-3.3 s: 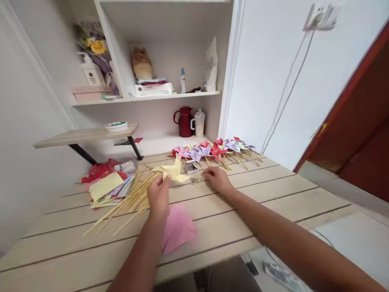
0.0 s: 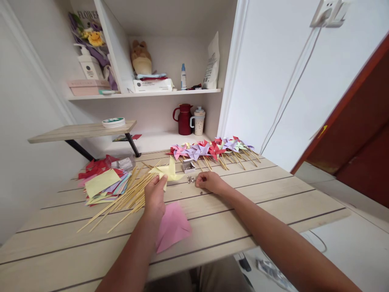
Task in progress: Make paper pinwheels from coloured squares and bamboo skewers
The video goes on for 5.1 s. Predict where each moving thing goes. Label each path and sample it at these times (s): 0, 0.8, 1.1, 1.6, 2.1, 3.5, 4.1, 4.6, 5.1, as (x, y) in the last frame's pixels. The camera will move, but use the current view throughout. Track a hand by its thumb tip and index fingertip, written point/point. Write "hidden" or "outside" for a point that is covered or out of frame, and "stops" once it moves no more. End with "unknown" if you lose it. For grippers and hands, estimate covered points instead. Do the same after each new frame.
yellow paper pinwheel: (168, 173) (168, 173) (168, 174) (169, 175) (169, 175) (172, 173) (179, 170) (180, 168) (182, 168)
small metal pin: (201, 193) (201, 193) (201, 193) (201, 193) (200, 193) (183, 173) stops
left hand: (169, 175)/(166, 175) (169, 176)/(166, 176) (169, 176)/(166, 176) (170, 176)/(168, 177) (170, 177)/(167, 176) (172, 174)/(171, 172) (175, 175)/(175, 173) (177, 174)/(175, 173) (179, 175)/(177, 177)
right hand: (198, 186)/(198, 187) (201, 190)/(199, 191) (202, 194)/(200, 192) (203, 194)/(202, 193) (202, 195)/(201, 192) (184, 174)/(187, 175) (183, 176)/(183, 178) stops

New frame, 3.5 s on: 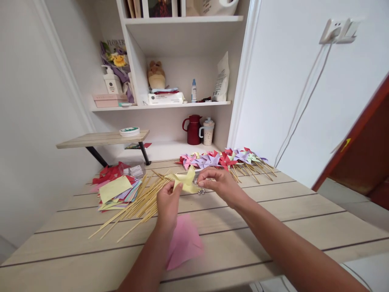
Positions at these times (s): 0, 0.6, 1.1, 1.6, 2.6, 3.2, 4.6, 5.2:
yellow paper pinwheel: (184, 182) (191, 179) (193, 177) (194, 178) (193, 179) (193, 179) (193, 182) (198, 183)
left hand: (184, 183)/(182, 181) (187, 184)/(187, 182) (190, 183)/(187, 182) (191, 184)/(190, 186) (192, 185)/(189, 187) (192, 185)/(190, 189) (188, 187)/(190, 189) (189, 186)/(190, 188)
right hand: (197, 183)/(199, 185) (196, 186)/(195, 188) (196, 186)/(197, 188) (197, 186)/(197, 190) (198, 187)/(199, 190) (198, 186)/(199, 188) (196, 186)/(204, 165) (196, 186)/(196, 183)

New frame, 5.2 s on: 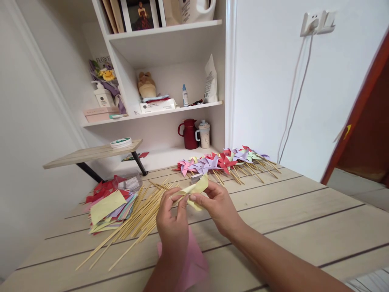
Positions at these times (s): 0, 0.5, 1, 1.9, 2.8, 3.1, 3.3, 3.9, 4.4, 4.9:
left hand: (184, 196)/(185, 198) (184, 195)/(187, 194) (186, 195)/(189, 194) (185, 196)/(189, 196) (190, 194)/(185, 186) (185, 194)/(187, 191) (184, 193)/(186, 195) (183, 193)/(186, 197) (183, 197)/(188, 198) (180, 201)/(189, 198)

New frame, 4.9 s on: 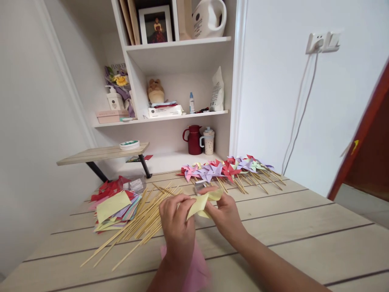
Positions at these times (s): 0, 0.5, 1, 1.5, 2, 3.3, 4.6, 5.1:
yellow paper pinwheel: (202, 203) (203, 205) (204, 209) (204, 215) (206, 212) (213, 202) (215, 194) (212, 197)
left hand: (186, 205)/(196, 202) (189, 204)/(196, 202) (189, 207)/(197, 205) (193, 209)/(201, 207) (190, 206)/(200, 205) (195, 202)/(197, 204) (171, 196)/(177, 195) (169, 205)/(170, 205)
right hand: (202, 199)/(199, 196) (204, 201)/(202, 201) (202, 206)/(204, 199) (202, 209)/(203, 205) (203, 204)/(202, 207) (202, 202)/(205, 201) (210, 194)/(209, 194) (204, 198)/(204, 200)

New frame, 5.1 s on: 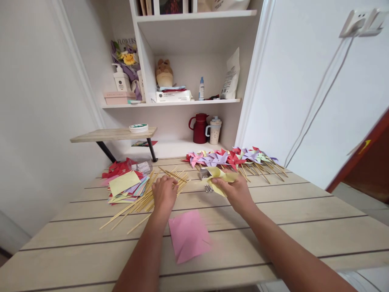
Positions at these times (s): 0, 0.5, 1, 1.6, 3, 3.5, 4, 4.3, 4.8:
yellow paper pinwheel: (219, 179) (218, 181) (217, 182) (217, 182) (228, 178) (228, 179) (224, 183) stops
bamboo skewer: hidden hidden hidden hidden (187, 185) (186, 186) (177, 182) (169, 183) (168, 182)
left hand: (175, 186)/(176, 186) (177, 186)/(176, 186) (176, 186)/(176, 190) (173, 182)/(175, 187) (188, 171)/(190, 170) (187, 171)/(190, 170) (178, 171)/(180, 170) (170, 172)/(172, 172) (168, 170)/(170, 173)
right hand: (212, 180)/(211, 182) (211, 180)/(211, 182) (210, 182)/(210, 185) (210, 183)/(210, 185) (221, 177)/(219, 175) (221, 178)/(219, 177) (219, 181)/(219, 181) (220, 180)/(220, 181) (222, 179)/(222, 180)

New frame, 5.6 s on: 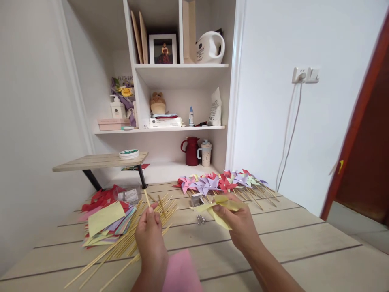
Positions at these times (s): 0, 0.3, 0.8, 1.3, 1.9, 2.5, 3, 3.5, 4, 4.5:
yellow paper pinwheel: (218, 208) (215, 209) (217, 208) (221, 213) (215, 220) (212, 239) (214, 229) (214, 225) (212, 233) (213, 231)
bamboo skewer: (151, 215) (153, 213) (155, 212) (153, 215) (168, 217) (190, 214) (193, 214) (197, 216) (196, 213) (199, 217)
left hand: (153, 205)/(156, 205) (155, 205)/(158, 205) (156, 205)/(160, 203) (154, 205)/(158, 203) (182, 214)/(185, 207) (189, 220)/(192, 211) (190, 223)/(195, 218) (192, 223)/(199, 215) (189, 220)/(194, 211) (193, 225)/(200, 215)
right hand: (212, 206)/(211, 206) (209, 208)/(209, 210) (211, 207)/(211, 207) (216, 209)/(216, 209) (220, 214)/(213, 216) (216, 231)/(207, 232) (221, 223)/(213, 222) (220, 222)/(214, 222) (221, 228)/(212, 228) (223, 223)/(214, 222)

